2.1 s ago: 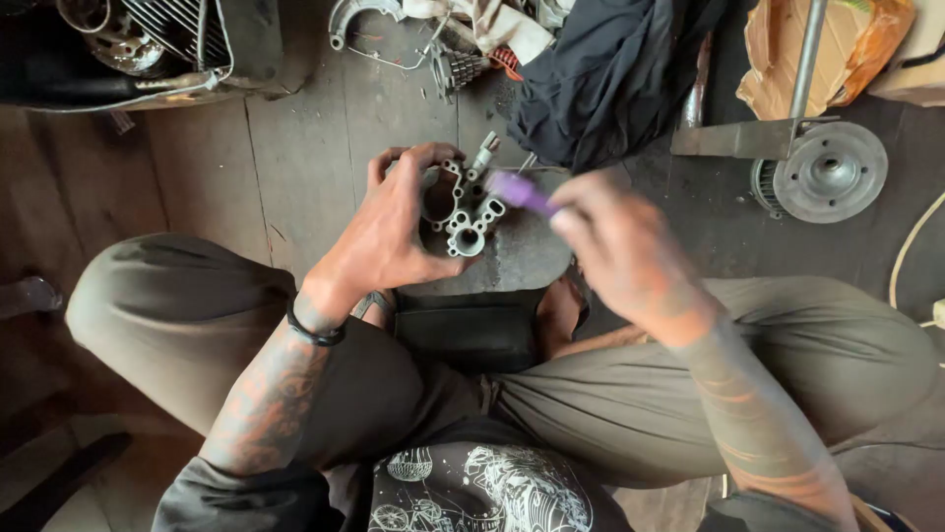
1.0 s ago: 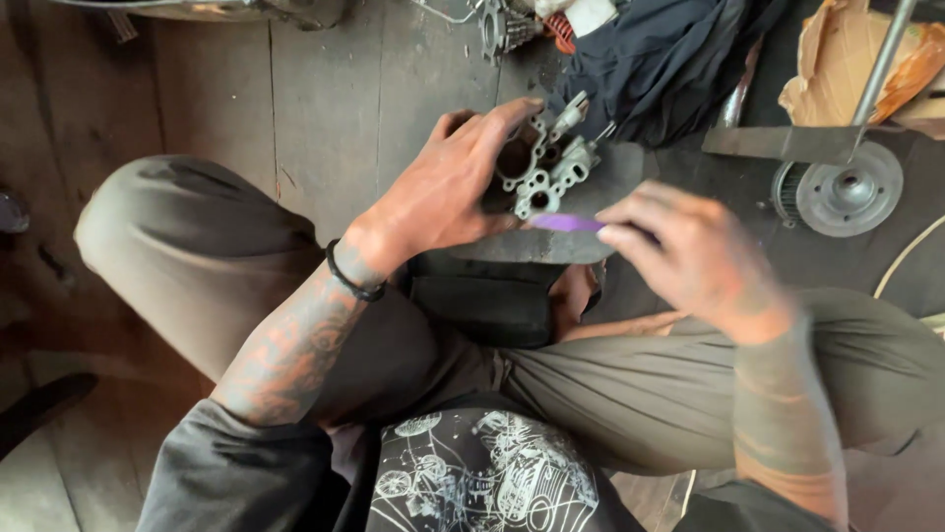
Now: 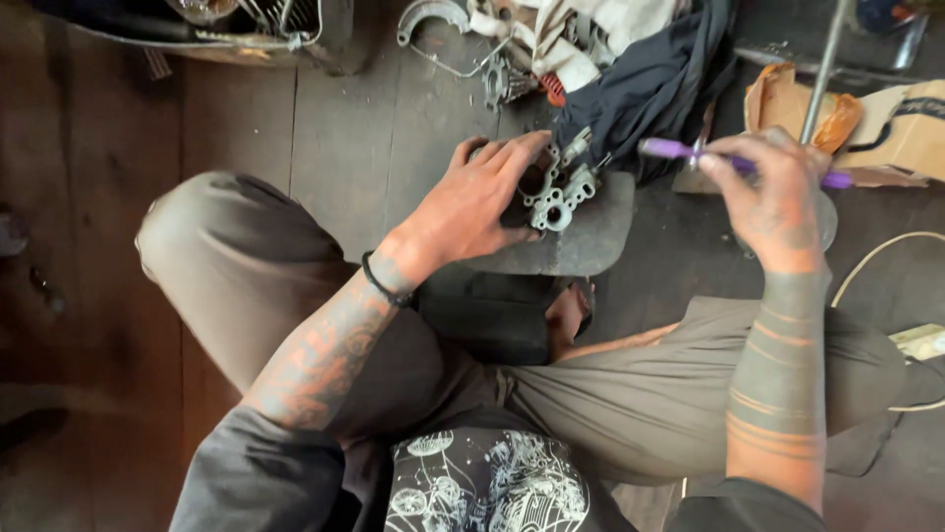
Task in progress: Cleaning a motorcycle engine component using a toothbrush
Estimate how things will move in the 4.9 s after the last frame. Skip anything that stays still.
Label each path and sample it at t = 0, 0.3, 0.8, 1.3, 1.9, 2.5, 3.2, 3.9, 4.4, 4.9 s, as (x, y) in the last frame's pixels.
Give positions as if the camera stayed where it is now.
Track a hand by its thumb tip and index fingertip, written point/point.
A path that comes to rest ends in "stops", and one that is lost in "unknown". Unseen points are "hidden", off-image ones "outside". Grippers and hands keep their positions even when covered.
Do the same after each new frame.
purple toothbrush: (731, 163) (695, 158) (624, 168) (685, 115) (706, 96) (723, 137) (701, 165) (654, 177) (679, 173) (641, 175)
gray metal carburetor body: (558, 185) (562, 191) (565, 197) (566, 172) (551, 169) (546, 205) (539, 222) stops
left hand: (529, 237)/(545, 135) (513, 230)/(522, 123) (516, 220)/(543, 159) (532, 214)/(546, 128) (557, 228)/(537, 115) (531, 254)/(555, 153) (529, 270)/(543, 173) (519, 259)/(536, 172) (520, 263)/(540, 176) (523, 268)/(538, 175)
right hand: (703, 165)/(706, 157) (676, 165)/(679, 148) (603, 176)/(608, 166) (673, 126)/(682, 107) (673, 100)/(682, 90) (698, 141)/(703, 128) (674, 163)/(678, 159) (635, 177)/(637, 177) (649, 182)/(658, 174) (614, 181)/(622, 175)

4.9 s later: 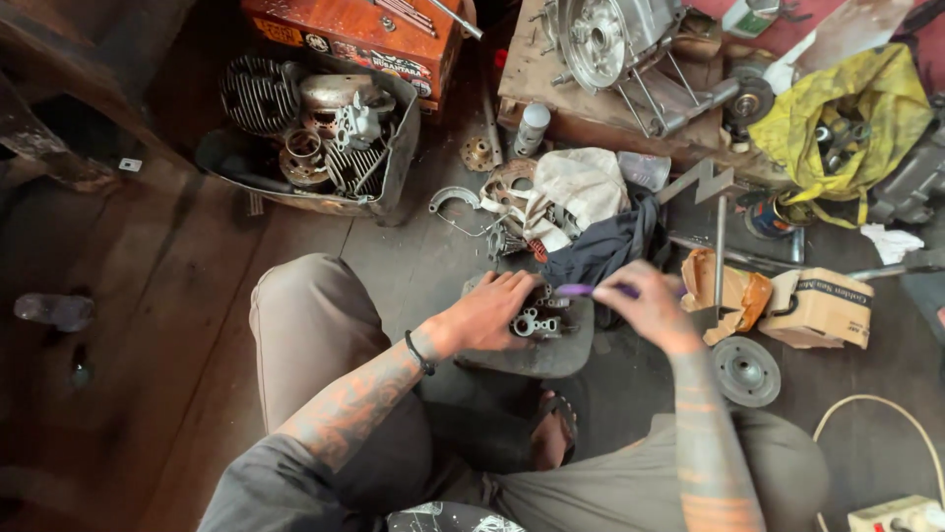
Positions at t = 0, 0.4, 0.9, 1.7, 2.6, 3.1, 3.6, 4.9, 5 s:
purple toothbrush: (617, 291) (637, 277) (609, 277) (609, 280) (578, 297) (633, 270) (622, 292) (655, 280) (621, 297)
left hand: (529, 351)/(540, 281) (525, 353)/(538, 279) (532, 352)/(530, 280) (532, 350)/(527, 282) (522, 347)/(525, 285) (528, 348)/(525, 284) (521, 345)/(522, 285) stops
right hand: (598, 294)/(604, 292) (617, 282)/(619, 278) (587, 281)/(590, 279) (593, 283)/(600, 284) (562, 302)/(566, 296) (614, 273)/(619, 266) (603, 295)/(608, 297) (639, 285)/(645, 275) (600, 301)/(609, 297)

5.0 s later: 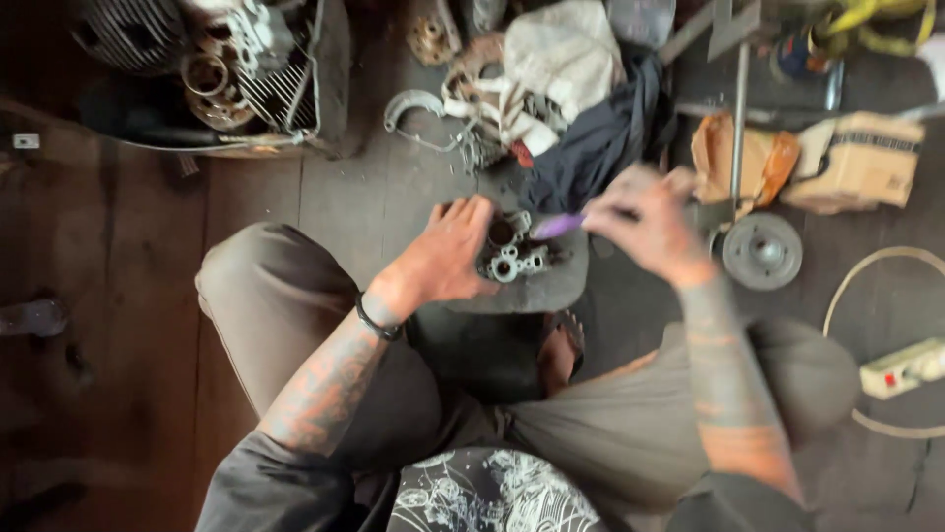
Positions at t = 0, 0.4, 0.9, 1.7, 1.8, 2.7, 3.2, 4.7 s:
purple toothbrush: (602, 216) (596, 203) (555, 245) (585, 305) (591, 296) (605, 288) (608, 287) (577, 287)
left hand: (496, 296)/(486, 224) (493, 301)/(483, 223) (514, 288)/(499, 211) (503, 285)/(487, 218) stops
right hand: (578, 224)/(589, 217) (582, 206)/(581, 198) (556, 251)/(547, 219) (574, 302)/(561, 280) (580, 290)/(566, 263) (595, 288)/(579, 272) (600, 282)/(586, 263) (568, 287)/(550, 259)

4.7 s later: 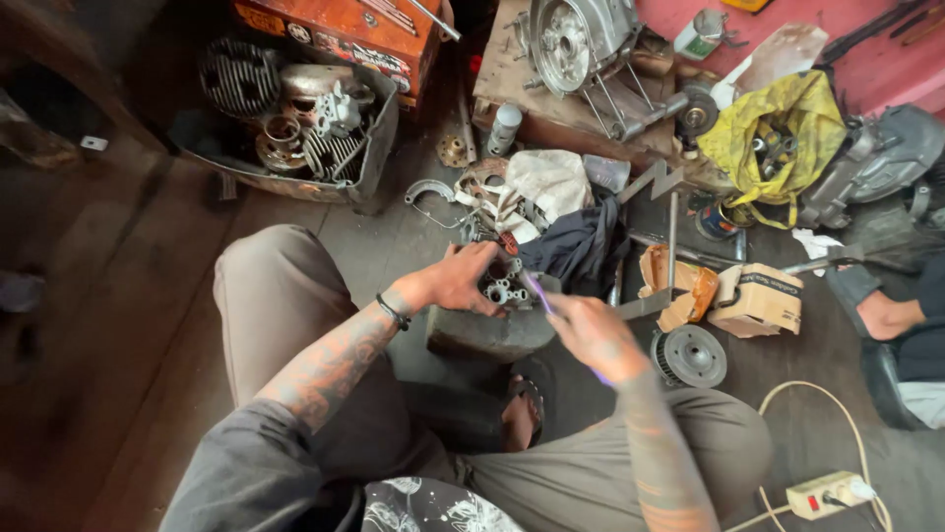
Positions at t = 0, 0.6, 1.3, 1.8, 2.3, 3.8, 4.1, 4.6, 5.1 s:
purple toothbrush: (564, 325) (568, 347) (636, 291) (581, 305) (613, 284) (501, 325) (508, 342) (493, 332) (500, 335)
left hand: (504, 323)/(494, 266) (505, 319)/(500, 257) (493, 315)/(513, 254) (492, 316)/(511, 256) (492, 311)/(513, 252) (489, 269)/(496, 266) stops
right hand: (557, 322)/(545, 301) (567, 352)/(558, 329) (622, 292)/(612, 284) (568, 314)/(556, 306) (603, 289)/(594, 278) (501, 336)/(494, 319) (510, 351)/(502, 337) (495, 343)/(486, 329) (505, 347)/(493, 332)

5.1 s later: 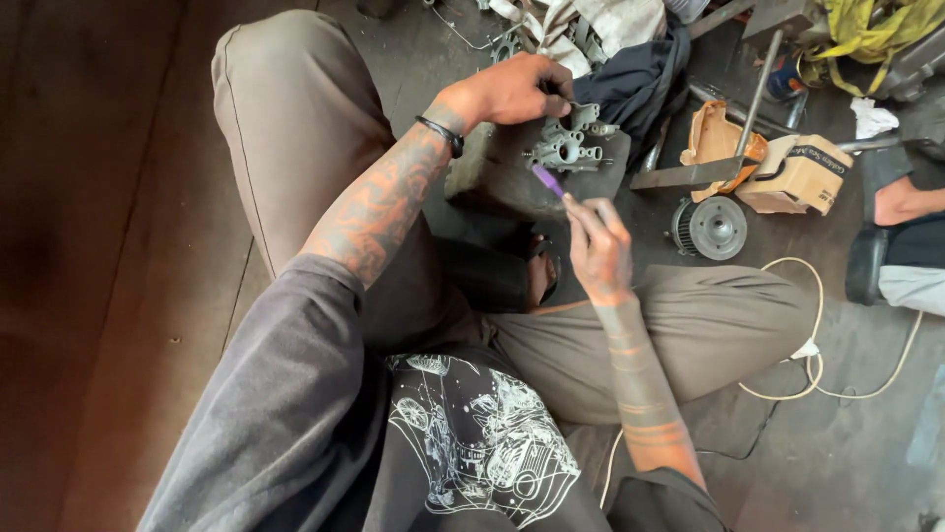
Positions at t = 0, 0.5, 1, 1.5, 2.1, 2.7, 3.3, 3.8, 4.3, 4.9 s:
purple toothbrush: (570, 202) (653, 242) (684, 252) (697, 258) (689, 252) (653, 235) (559, 186) (559, 176) (559, 186) (546, 183)
left hand: (558, 110)/(564, 105) (564, 113)/(570, 104) (557, 172)/(595, 101) (544, 144)/(587, 81) (515, 50)/(507, 44) (487, 124)/(519, 75) (488, 125)/(525, 115) (496, 121)/(526, 117) (498, 122)/(530, 121) (502, 133)/(522, 130)
right hand: (573, 216)/(564, 198) (654, 244)/(659, 227) (681, 257)/(691, 243) (696, 262)/(704, 248) (688, 259)/(698, 246) (644, 249)/(670, 223) (552, 206)/(553, 179) (553, 196)/(554, 169) (555, 206)/(556, 181) (542, 202)/(540, 182)

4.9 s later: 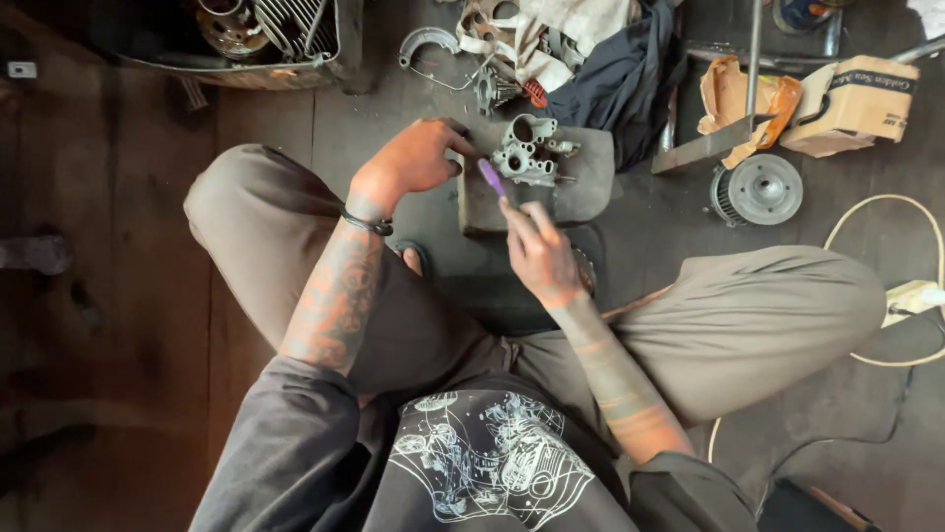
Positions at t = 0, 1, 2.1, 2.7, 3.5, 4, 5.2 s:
purple toothbrush: (506, 204) (641, 124) (635, 94) (611, 102) (603, 125) (586, 138) (570, 127)
gray metal carburetor body: (527, 151) (511, 142) (503, 160) (501, 160) (503, 167) (504, 163) (505, 159)
left hand: (454, 169)/(476, 158) (501, 195)/(497, 88) (507, 199)/(501, 118) (504, 195)/(499, 116) (500, 212)/(487, 138) (495, 213)/(489, 118) (493, 207)/(483, 135)
right hand: (509, 222)/(499, 205) (633, 132)/(623, 118) (602, 109)/(599, 103) (581, 118)/(580, 113) (580, 140)/(574, 134) (565, 136)/(560, 132) (544, 128)/(552, 135)

